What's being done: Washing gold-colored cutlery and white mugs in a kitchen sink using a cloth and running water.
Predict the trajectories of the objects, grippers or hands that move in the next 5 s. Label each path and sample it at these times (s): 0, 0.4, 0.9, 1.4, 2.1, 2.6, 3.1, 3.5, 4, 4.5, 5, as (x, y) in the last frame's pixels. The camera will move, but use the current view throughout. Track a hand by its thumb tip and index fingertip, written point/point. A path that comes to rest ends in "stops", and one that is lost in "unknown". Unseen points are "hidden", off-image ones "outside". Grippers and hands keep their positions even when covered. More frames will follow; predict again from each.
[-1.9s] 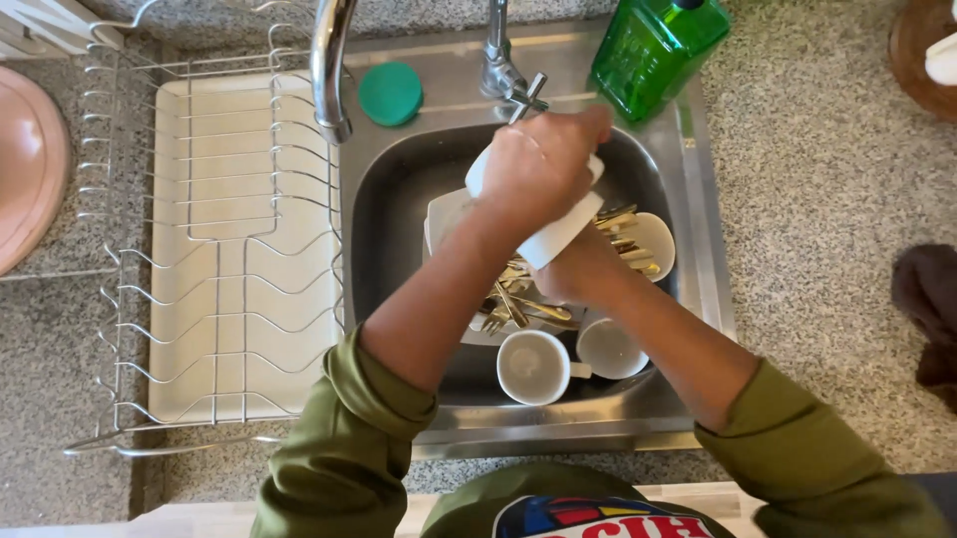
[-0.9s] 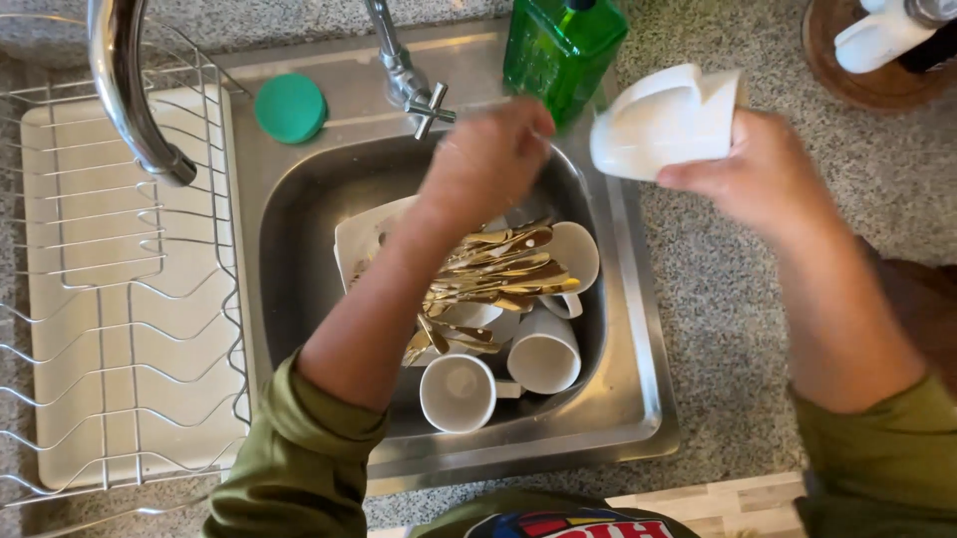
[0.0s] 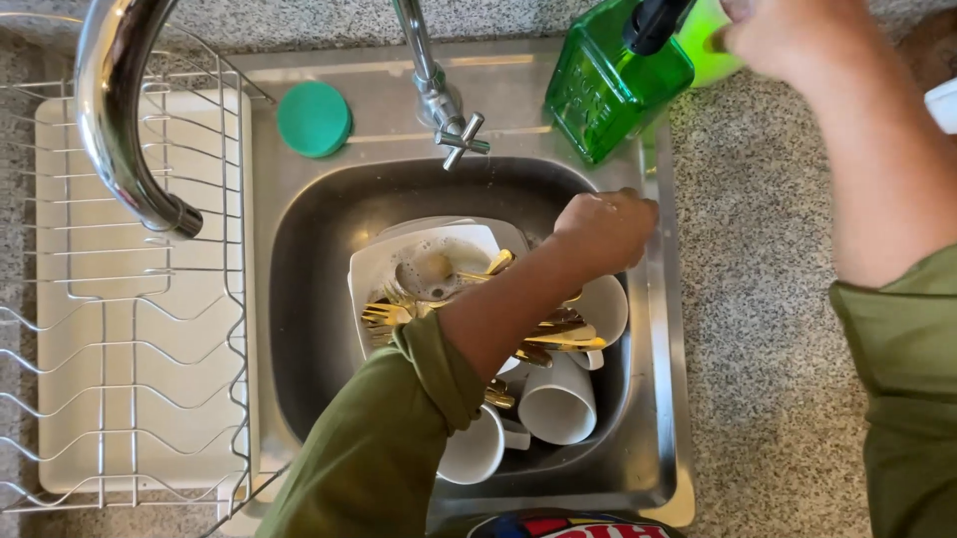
white and lime-green mug: (712, 39) (716, 76) stops
pink dishcloth: hidden (876, 87) (740, 274) (455, 332) (455, 332) (455, 332) (455, 332) (462, 327) (475, 314) (456, 320) (439, 232)
chrome cross tap handle: (462, 142) (462, 142) (462, 142) (462, 142) (465, 122) (452, 155) (452, 155) (452, 155) (454, 151) (423, 170) (423, 170)
white mug: (471, 444) (471, 444) (471, 444) (471, 444) (471, 444) (471, 444) (471, 444) (425, 444) (430, 435) (361, 480) (380, 342)
left hand: (626, 234)/(638, 227) (628, 220)/(629, 217) (358, 224)/(353, 220) (280, 232)/(289, 219) (304, 240)/(310, 217) (296, 215)/(303, 213) (452, 487)/(439, 447) (429, 446)/(404, 437) (455, 478)/(418, 418) outside/(341, 446) (368, 405)/(371, 346)
right hand: (718, 42)/(749, 14) (874, 60)/(891, 62) (754, 262)/(773, 242) (463, 127)/(503, 87) (456, 127)/(464, 77) (471, 183)/(465, 143) (483, 327)/(463, 312) (457, 283)/(466, 283) (464, 116)/(464, 139) (451, 336)/(423, 299) (453, 260)/(437, 252)

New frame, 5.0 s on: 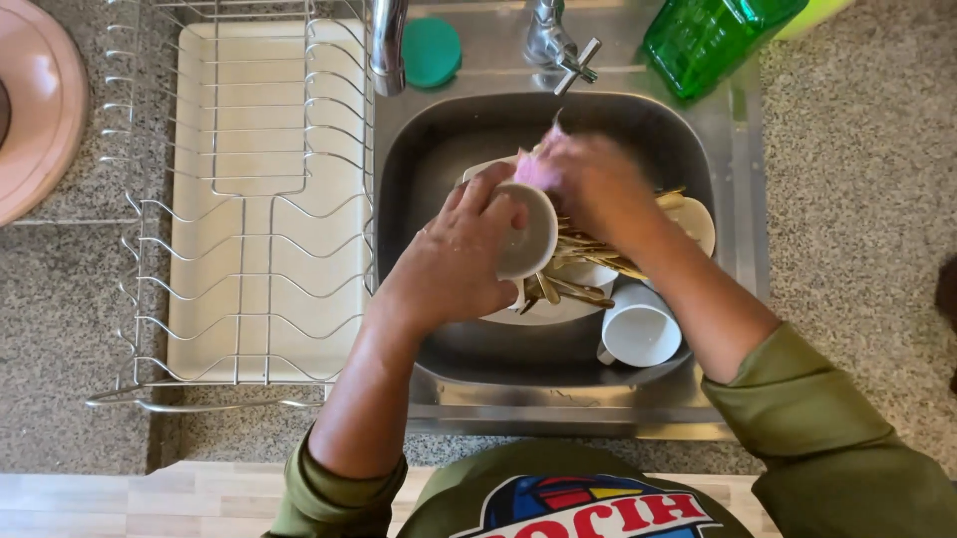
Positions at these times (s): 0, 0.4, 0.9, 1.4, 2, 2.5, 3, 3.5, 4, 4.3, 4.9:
pink dishcloth: (538, 164) (553, 168) (573, 174) (560, 173) (541, 172) (569, 181) (574, 172) (579, 163) (583, 153) (577, 132) (561, 176)
white mug: (517, 232) (496, 211) (518, 199) (562, 252) (541, 244) (524, 206) (531, 214) (523, 198) (528, 175) (536, 200) (510, 170)
left hand: (501, 291)/(512, 233) (540, 281)/(489, 227) (467, 236)/(464, 189) (529, 196)/(525, 161) (531, 158)/(528, 89) (527, 129)/(491, 80) (556, 149)/(587, 93) (543, 115)/(580, 83) (499, 138)/(524, 104) (476, 203)/(481, 160) (474, 222)/(443, 162)
right hand: (557, 185)/(543, 177) (539, 202)/(539, 206) (548, 188)/(541, 174) (510, 163)/(537, 169) (554, 199)/(523, 150) (556, 167)/(558, 101) (562, 263)/(532, 241) (533, 244)/(515, 190) (545, 188)/(541, 161) (575, 147)/(576, 148) (544, 223)/(542, 186)

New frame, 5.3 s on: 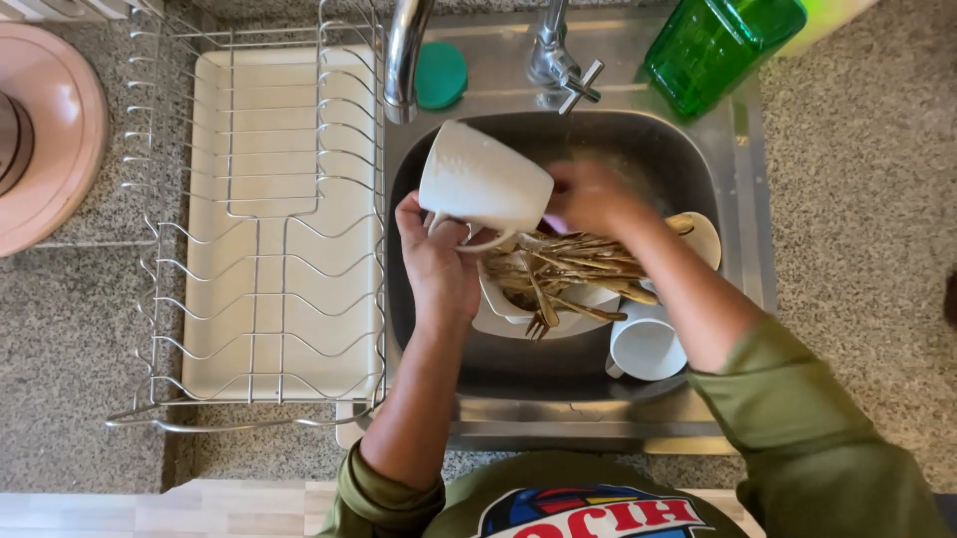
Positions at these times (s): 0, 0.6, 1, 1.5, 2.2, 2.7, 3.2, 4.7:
pink dishcloth: (555, 220) (554, 156) (544, 159) (523, 199) (577, 149) hidden hidden hidden
white mug: (484, 179) (542, 198) (548, 203) (558, 167) (571, 226) (586, 237) (571, 234) (625, 233)
left hand: (460, 235)/(425, 196) (538, 244)/(526, 201) (546, 236)/(547, 198) (533, 240)/(536, 183) (520, 178)/(538, 137) (612, 161)/(650, 130) (595, 158)/(616, 168) (636, 165)/(656, 120)
right hand: (533, 195)/(538, 206) (544, 192)/(562, 183) (546, 155)/(556, 157) (526, 196)/(518, 150) (552, 160)/(592, 144) (563, 264)/(546, 244) (556, 252)/(566, 223) (645, 266)/(657, 247)

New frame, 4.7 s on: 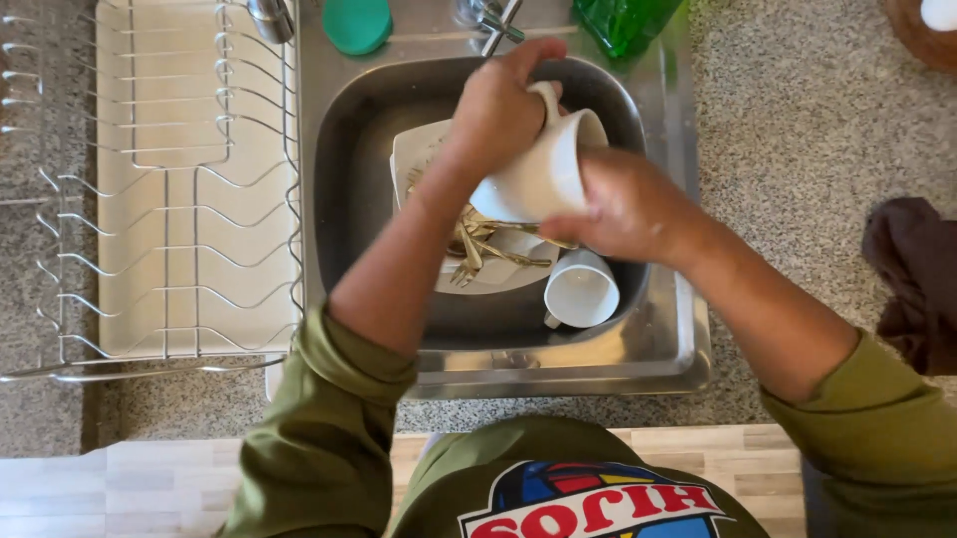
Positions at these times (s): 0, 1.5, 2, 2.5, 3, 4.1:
white mug: (541, 170) (555, 115) (804, 18) outside outside outside
white mug: (620, 195) (620, 195) (620, 195) (620, 195) (607, 200) (481, 157)
bunch of gold cutlery: (493, 242) (493, 242) (493, 242) (503, 209) (499, 242) (506, 239)
left hand: (551, 99)/(570, 52) (527, 179)/(494, 112) (639, 205)/(612, 155) (624, 196)/(613, 155) (589, 235)/(586, 201) (517, 181)/(425, 80)
right hand: (552, 199)/(572, 184) (572, 175)/(573, 130) (812, 83)/(817, 71) outside outside (547, 109)/(532, 77)

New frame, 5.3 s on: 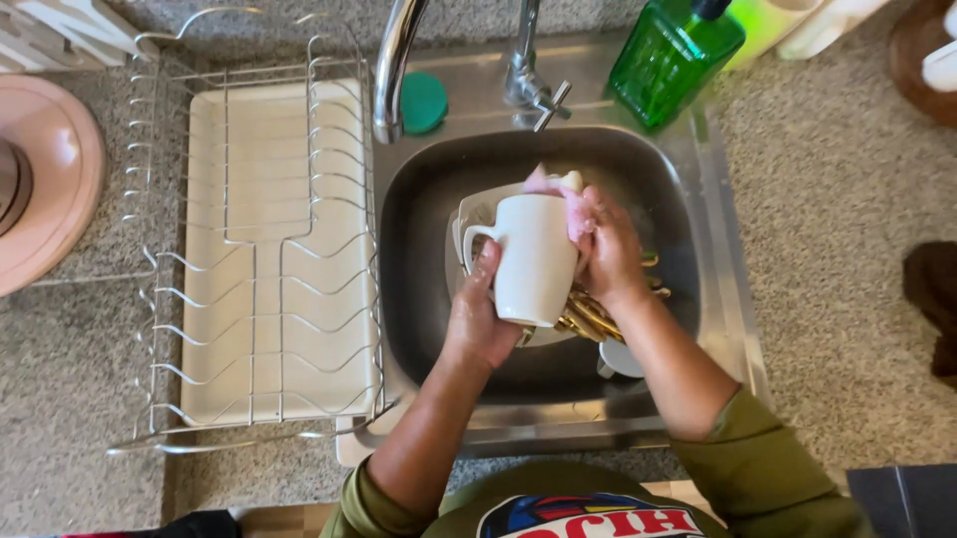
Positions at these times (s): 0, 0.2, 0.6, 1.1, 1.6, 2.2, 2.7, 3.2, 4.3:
pink dishcloth: (568, 202) (525, 215) (532, 220) (553, 194) (577, 237) hidden hidden hidden (561, 200)
white mug: (532, 259) (552, 271) (533, 271) (549, 289) (539, 258) (524, 242) (526, 234) (543, 216) (503, 230)
left hand: (494, 242)/(517, 226) (531, 241)/(526, 221) (510, 233)/(504, 222) (516, 240)/(527, 245) (487, 232)/(504, 207) (523, 180)/(533, 177) (537, 172)/(549, 166) (529, 188)/(534, 166) (481, 274)/(455, 229)
right hand: (576, 193)/(569, 186) (517, 209)/(516, 185) (525, 221)/(539, 210) (571, 201)/(555, 180) (581, 211)/(580, 214) (529, 306)/(526, 238) (530, 280)/(528, 249) (548, 250)/(555, 233) (561, 208)/(561, 205)

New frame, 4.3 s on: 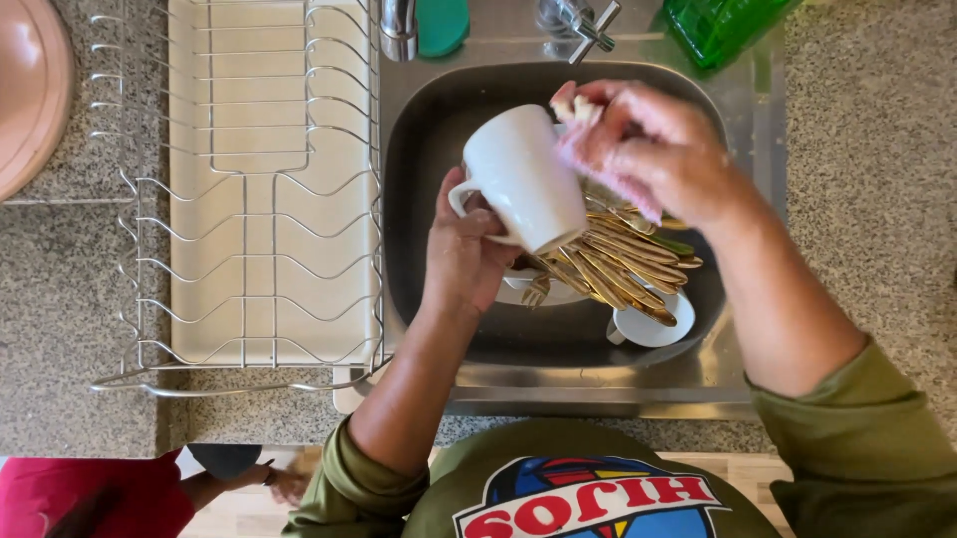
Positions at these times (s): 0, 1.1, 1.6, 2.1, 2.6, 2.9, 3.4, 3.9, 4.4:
pink dishcloth: (598, 149) (569, 181) (615, 127) (598, 120) (604, 182) (659, 178) (653, 152) (642, 235) (659, 188)
white mug: (525, 179) (563, 166) (574, 183) (583, 225) (553, 198) (577, 215) (549, 183) (602, 169) (599, 206)
left hand: (497, 228)/(470, 174) (543, 218)/(523, 173) (548, 224)/(535, 185) (542, 214)/(540, 176) (544, 128)/(560, 111) (612, 125)/(627, 130) (578, 124)/(609, 131) (616, 87)/(628, 74) (626, 122)/(639, 107)
right hand: (598, 159)/(597, 155) (544, 214)/(554, 198) (600, 147)/(600, 132) (589, 172)/(562, 139) (559, 228)/(588, 178) (611, 272)/(584, 250) (577, 226)/(591, 206) (605, 165)/(612, 150) (581, 253)/(565, 208)

